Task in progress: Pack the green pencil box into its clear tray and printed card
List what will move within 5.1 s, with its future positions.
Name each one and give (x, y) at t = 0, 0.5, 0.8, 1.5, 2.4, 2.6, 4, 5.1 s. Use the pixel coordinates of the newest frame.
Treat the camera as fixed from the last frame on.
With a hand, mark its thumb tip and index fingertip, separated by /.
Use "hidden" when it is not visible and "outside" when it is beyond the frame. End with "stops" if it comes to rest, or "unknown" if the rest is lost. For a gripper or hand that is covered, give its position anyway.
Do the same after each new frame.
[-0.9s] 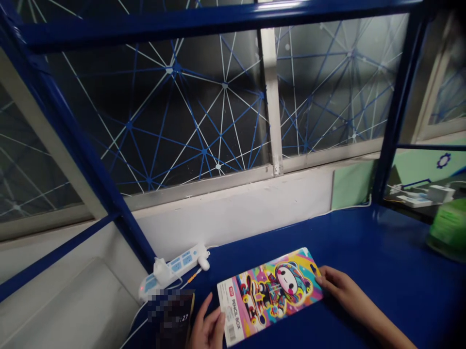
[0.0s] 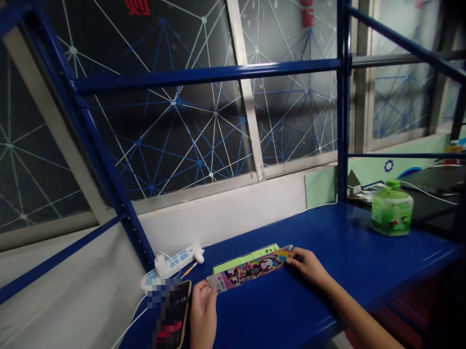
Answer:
colorful printed card: (251, 270) (256, 296) (256, 299) (253, 288) (258, 274) (261, 272) (295, 260) (315, 239)
green cartoon pencil box: (246, 259) (250, 282) (252, 281) (250, 269) (255, 267) (256, 259) (245, 284) (245, 268)
clear plastic tray: (246, 261) (250, 280) (252, 280) (250, 269) (255, 268) (256, 260) (242, 285) (248, 269)
left hand: (214, 286)/(209, 283) (232, 295)/(222, 281) (233, 299)/(220, 278) (231, 291)/(215, 271) (227, 288)/(223, 289) (227, 288)/(227, 289) (221, 288)/(218, 285) (259, 273)/(251, 256)
right hand: (287, 260)/(291, 263) (288, 288)/(276, 266) (285, 292)/(276, 262) (283, 275)/(276, 251) (287, 261)/(290, 249) (288, 255)/(293, 250) (275, 285)/(263, 276) (305, 252)/(293, 249)

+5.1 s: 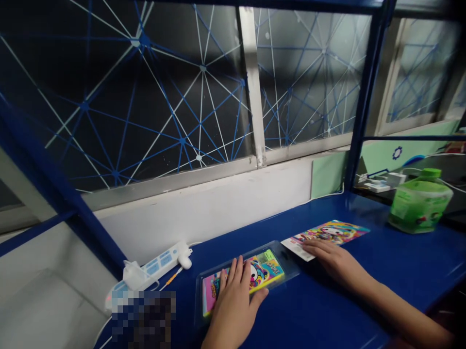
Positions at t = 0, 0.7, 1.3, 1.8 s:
colorful printed card: (325, 238) (305, 273) (281, 317) (281, 317)
clear plastic tray: (248, 281) (249, 275) (247, 274) (244, 270)
left hand: (263, 288)/(251, 262) (247, 282)/(252, 269) (245, 280)/(242, 265) (244, 276)/(240, 260)

